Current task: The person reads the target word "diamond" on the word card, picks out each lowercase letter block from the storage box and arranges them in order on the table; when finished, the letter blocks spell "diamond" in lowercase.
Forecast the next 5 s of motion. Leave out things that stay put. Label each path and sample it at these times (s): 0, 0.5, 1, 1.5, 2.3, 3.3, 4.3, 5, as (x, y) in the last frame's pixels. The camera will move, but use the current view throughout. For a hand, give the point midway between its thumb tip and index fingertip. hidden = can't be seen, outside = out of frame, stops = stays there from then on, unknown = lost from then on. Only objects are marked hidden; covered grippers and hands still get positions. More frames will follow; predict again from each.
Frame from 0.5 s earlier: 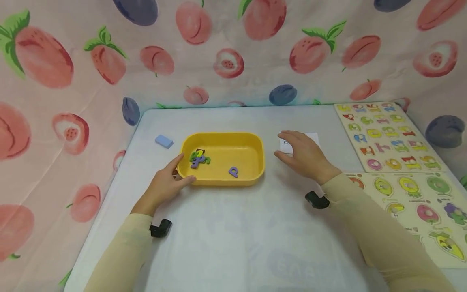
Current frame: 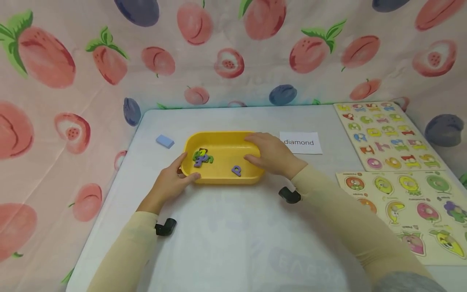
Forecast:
green letter d block: (197, 154) (197, 154) (197, 154) (197, 154) (200, 158) (204, 162) (204, 161) (207, 157)
right hand: (246, 149) (227, 146) (218, 148) (207, 158) (200, 161) (204, 162) (200, 163) (205, 159)

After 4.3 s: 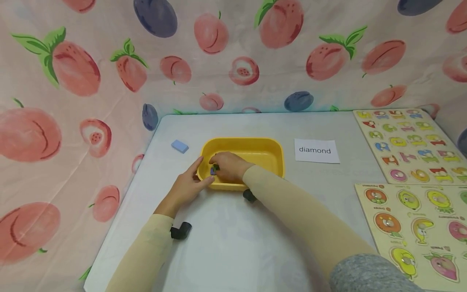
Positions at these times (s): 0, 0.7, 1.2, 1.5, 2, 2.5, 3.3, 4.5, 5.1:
green letter d block: (216, 167) (220, 163) (231, 158) (240, 151) (260, 144) (284, 139) (296, 148) (300, 160) (300, 160)
right hand: (213, 168) (218, 164) (229, 158) (239, 152) (260, 144) (282, 139) (295, 147) (302, 158) (304, 159)

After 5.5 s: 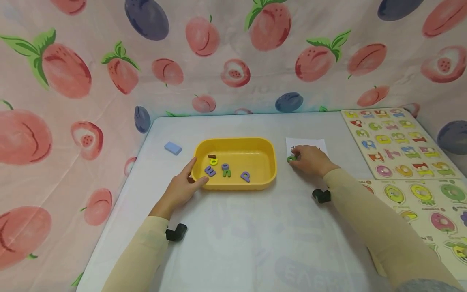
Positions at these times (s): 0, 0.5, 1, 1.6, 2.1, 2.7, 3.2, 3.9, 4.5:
right hand: (293, 158) (294, 159) (296, 159) (292, 148) (282, 147) (265, 156) (253, 166) (254, 143) (225, 143)

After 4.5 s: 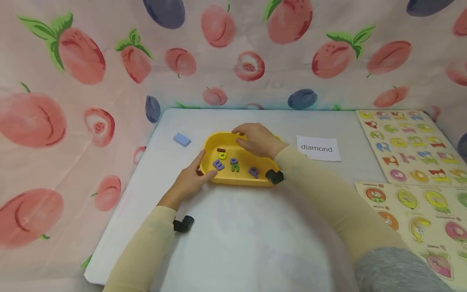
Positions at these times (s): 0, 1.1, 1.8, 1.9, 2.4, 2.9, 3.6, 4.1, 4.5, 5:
brown letter i block: (221, 150) (222, 150) (227, 150) (229, 150) (242, 153) (247, 157) (253, 161) (257, 161) stops
right hand: (235, 138) (222, 153) (226, 156) (228, 156) (243, 158) (248, 162) (255, 171) (255, 166) stops

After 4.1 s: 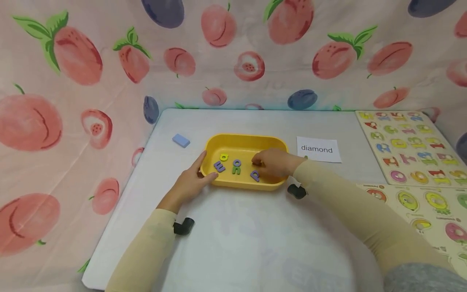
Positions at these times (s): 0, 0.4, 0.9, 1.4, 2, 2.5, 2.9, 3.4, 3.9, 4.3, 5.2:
brown letter i block: (257, 162) (257, 163) (257, 163) (257, 163) (257, 163) (257, 162) (257, 161) (283, 143) (311, 150) (312, 156) (310, 157)
right hand: (255, 167) (255, 165) (253, 164) (257, 166) (255, 167) (256, 164) (255, 163) (281, 146) (309, 151) (312, 156) (309, 157)

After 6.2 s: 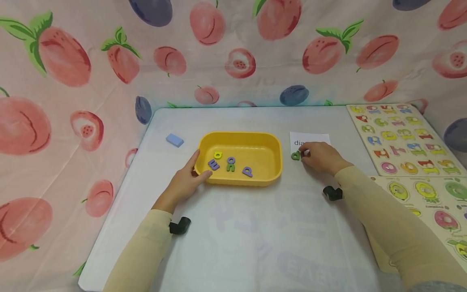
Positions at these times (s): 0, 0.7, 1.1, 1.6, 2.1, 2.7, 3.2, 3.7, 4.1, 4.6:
right hand: (302, 155) (301, 155) (305, 144) (283, 144) (257, 159) (249, 162) (227, 161) (220, 160) stops

